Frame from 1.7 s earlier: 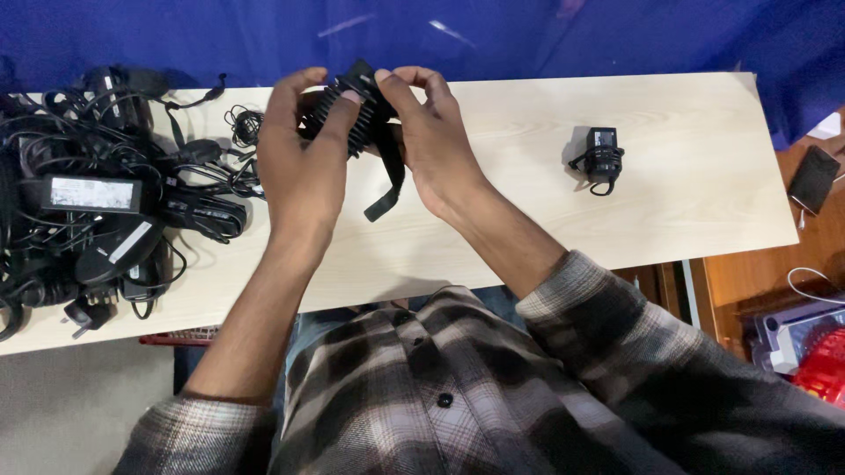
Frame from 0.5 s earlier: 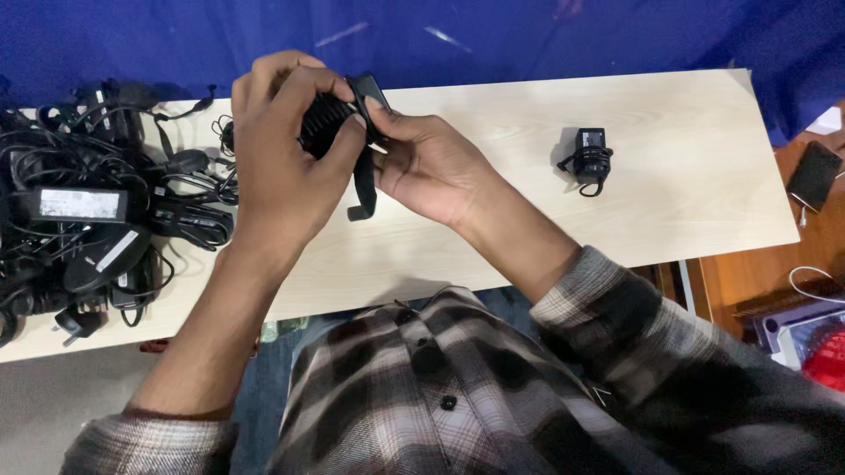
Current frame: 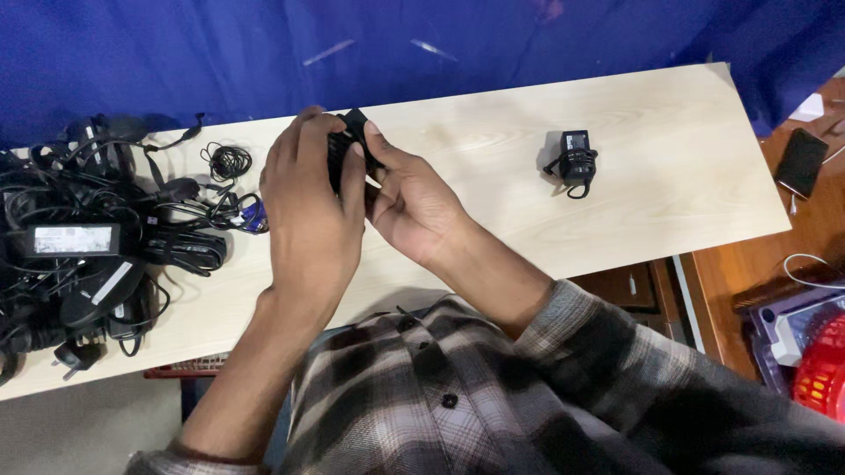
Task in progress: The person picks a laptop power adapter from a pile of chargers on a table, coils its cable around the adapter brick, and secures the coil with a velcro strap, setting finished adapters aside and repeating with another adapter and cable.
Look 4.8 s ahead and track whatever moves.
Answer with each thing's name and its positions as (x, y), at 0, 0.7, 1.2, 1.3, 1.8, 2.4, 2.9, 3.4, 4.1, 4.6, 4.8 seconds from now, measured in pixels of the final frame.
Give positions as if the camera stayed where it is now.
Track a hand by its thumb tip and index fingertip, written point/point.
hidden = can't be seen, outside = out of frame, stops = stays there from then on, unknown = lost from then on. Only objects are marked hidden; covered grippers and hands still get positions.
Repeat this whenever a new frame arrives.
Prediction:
black laptop adapter with coiled cord and velcro strap: (346, 145) (334, 105) (322, 105) (323, 105) (323, 110) (318, 90) (330, 81) (332, 75) (330, 106) (292, 89) (270, 78)
left hand: (354, 145)/(338, 126) (337, 95)/(325, 84) (320, 86)/(308, 81) (324, 86)/(309, 83) (314, 84)/(306, 92) (338, 82)/(327, 74) (356, 72)/(337, 86) (366, 53)/(345, 67) (307, 71)/(307, 84) (334, 55)/(325, 58) outside/(290, 35)
right hand: (375, 129)/(351, 135) (378, 99)/(353, 79) (363, 82)/(336, 80) (354, 80)/(330, 80) (343, 93)/(326, 88) (367, 74)/(334, 67) (381, 57)/(333, 62) (388, 41)/(343, 60) (357, 75)/(335, 89) (391, 46)/(339, 80) (349, 94)/(342, 103)

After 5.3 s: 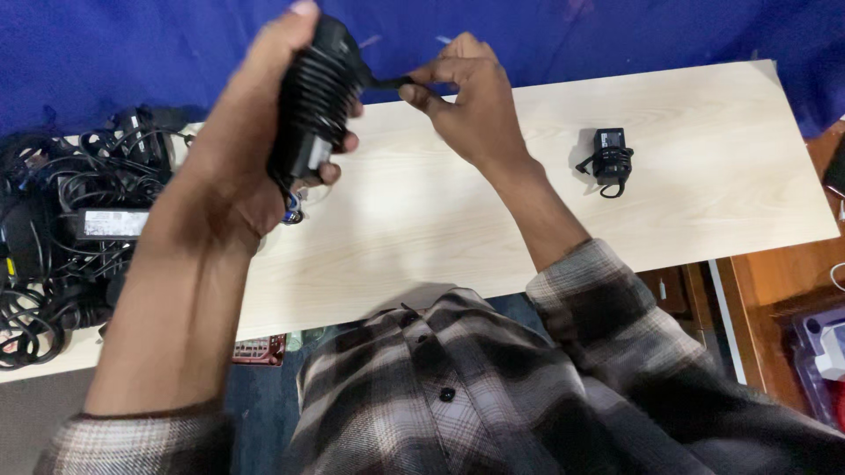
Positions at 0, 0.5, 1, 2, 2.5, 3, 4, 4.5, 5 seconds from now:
black laptop adapter with coiled cord and velcro strap: (317, 103) (410, 219) (356, 197) (378, 157) (347, 166) (330, 156) (328, 135) (319, 130) (307, 150)
left hand: (293, 16)/(343, 77) (435, 193)/(409, 198) (378, 164)/(362, 153) (415, 167)/(367, 124) (369, 135)/(363, 125) (329, 107)/(350, 122) (273, 77)/(347, 103) (259, 70)/(305, 37) (264, 94)/(303, 63)
right hand: (401, 87)/(404, 75) (353, 96)/(336, 79) (387, 102)/(369, 93) (353, 14)/(346, 16) (462, 27)/(450, 45) (472, 28)/(455, 53) (388, 95)/(378, 87) (367, 110)/(372, 107) (390, 110)/(397, 108)

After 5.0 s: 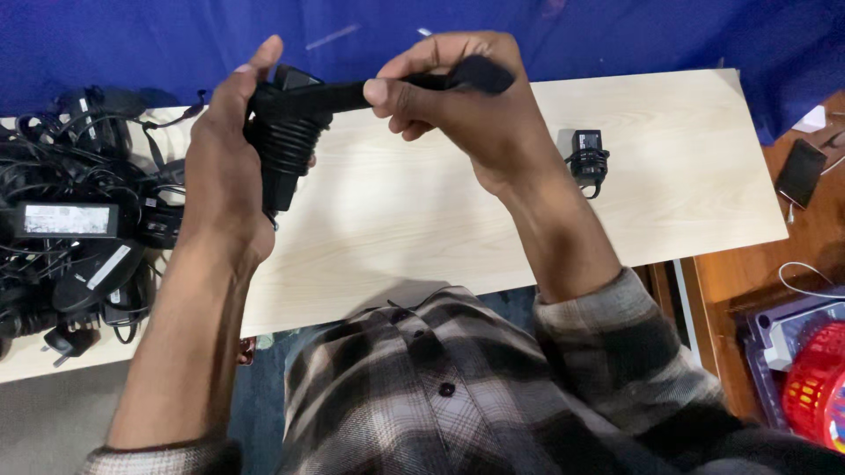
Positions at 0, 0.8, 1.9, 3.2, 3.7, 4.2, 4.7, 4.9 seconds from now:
black laptop adapter with coiled cord and velcro strap: (287, 135) (390, 184) (364, 227) (314, 117) (318, 140) (330, 165) (351, 105) (341, 103)
left hand: (240, 70)/(283, 41) (404, 135)/(352, 98) (399, 173)/(397, 169) (277, 54)/(320, 79) (287, 80)/(350, 99) (324, 92)/(397, 126) (298, 32)/(396, 64) (273, 35)/(377, 56)
right hand: (378, 95)/(385, 94) (372, 85)/(364, 92) (313, 143)/(353, 137) (332, 74)/(365, 19) (366, 75)/(387, 33) (401, 106)/(397, 104) (416, 70)/(410, 73) (428, 52)/(417, 31)

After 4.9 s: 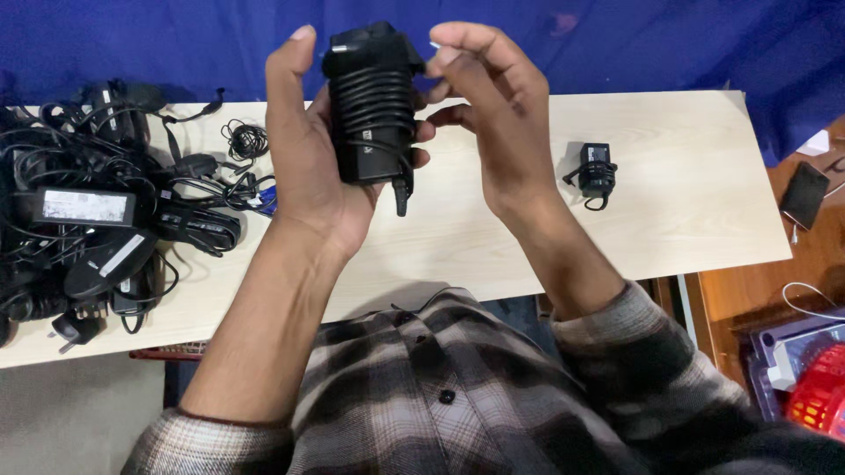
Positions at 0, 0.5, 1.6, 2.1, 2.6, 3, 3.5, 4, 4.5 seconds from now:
black laptop adapter with coiled cord and velcro strap: (372, 106) (406, 169) (515, 161) (552, 150) stops
thin black audio cable: (247, 140) (247, 140) (247, 140) (247, 140) (319, 161) (376, 155) (375, 170) (372, 173) (452, 133)
left hand: (304, 38)/(400, 63) (396, 131)/(417, 148) (283, 195)/(294, 205) (296, 180)/(253, 155) (316, 206)/(288, 160) (373, 171)/(367, 163) (367, 161)/(367, 166) (355, 162)/(348, 147) (292, 98)/(273, 74)
right hand: (448, 61)/(437, 41) (402, 185)/(427, 139) (529, 177)/(550, 145) (503, 193)/(526, 161) (427, 219)/(430, 199) (386, 199)/(381, 185) (388, 190)/(381, 181) (382, 167)/(366, 174) (464, 119)/(455, 128)

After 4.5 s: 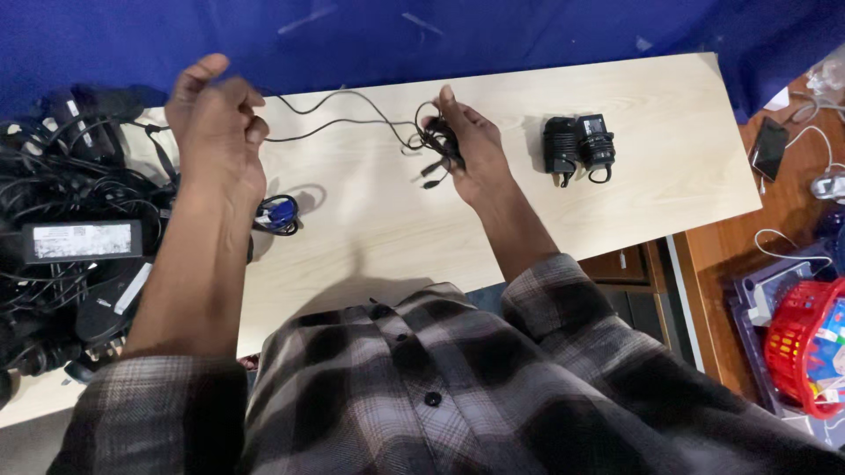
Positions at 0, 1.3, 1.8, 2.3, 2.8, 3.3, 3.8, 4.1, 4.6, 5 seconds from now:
thin black audio cable: (433, 136) (363, 47) (244, 54) (259, 64) (229, 74) (206, 34) (234, 62) (141, 75) (56, 114) (121, 100)
left hand: (249, 88)/(224, 61) (364, 48)/(363, 26) (230, 1)/(231, 18) outside/(269, 15) (194, 51)/(202, 53) outside (220, 10)/outside (83, 18)/(66, 16) outside outside/(128, 50)
right hand: (442, 98)/(433, 108) (397, 15)/(395, 2) outside/(466, 12) (328, 48)/(334, 9) outside outside/(343, 23) outside outside (501, 91)/(500, 84) (351, 58)/(346, 34)

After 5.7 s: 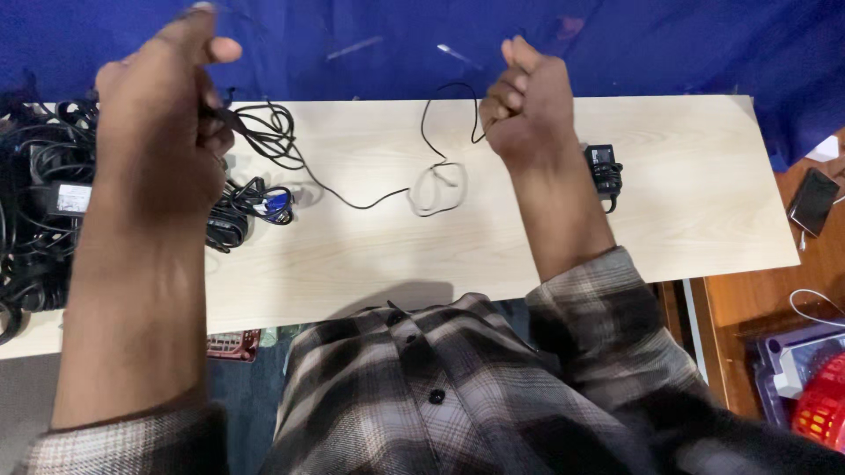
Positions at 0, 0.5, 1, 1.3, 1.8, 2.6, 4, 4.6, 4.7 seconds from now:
thin black audio cable: (264, 129) (282, 97) (290, 67) (320, 88) (342, 156) (410, 178) (418, 169) (430, 171) (419, 178)
left hand: (188, 19)/(211, 61) (225, 16)/(226, 45) outside outside/(255, 9) (22, 26)/(32, 28) (412, 81)/(418, 107) (397, 29)/(434, 55) (345, 67)/(340, 104) (308, 18)/(318, 45)
right hand: (516, 45)/(516, 53) (484, 103)/(469, 92) (371, 41)/(364, 45) (348, 56)/(349, 53) (564, 11)/(544, 13) outside/(476, 14) (443, 28)/(433, 61) (497, 37)/(494, 68) (425, 84)/(429, 95)

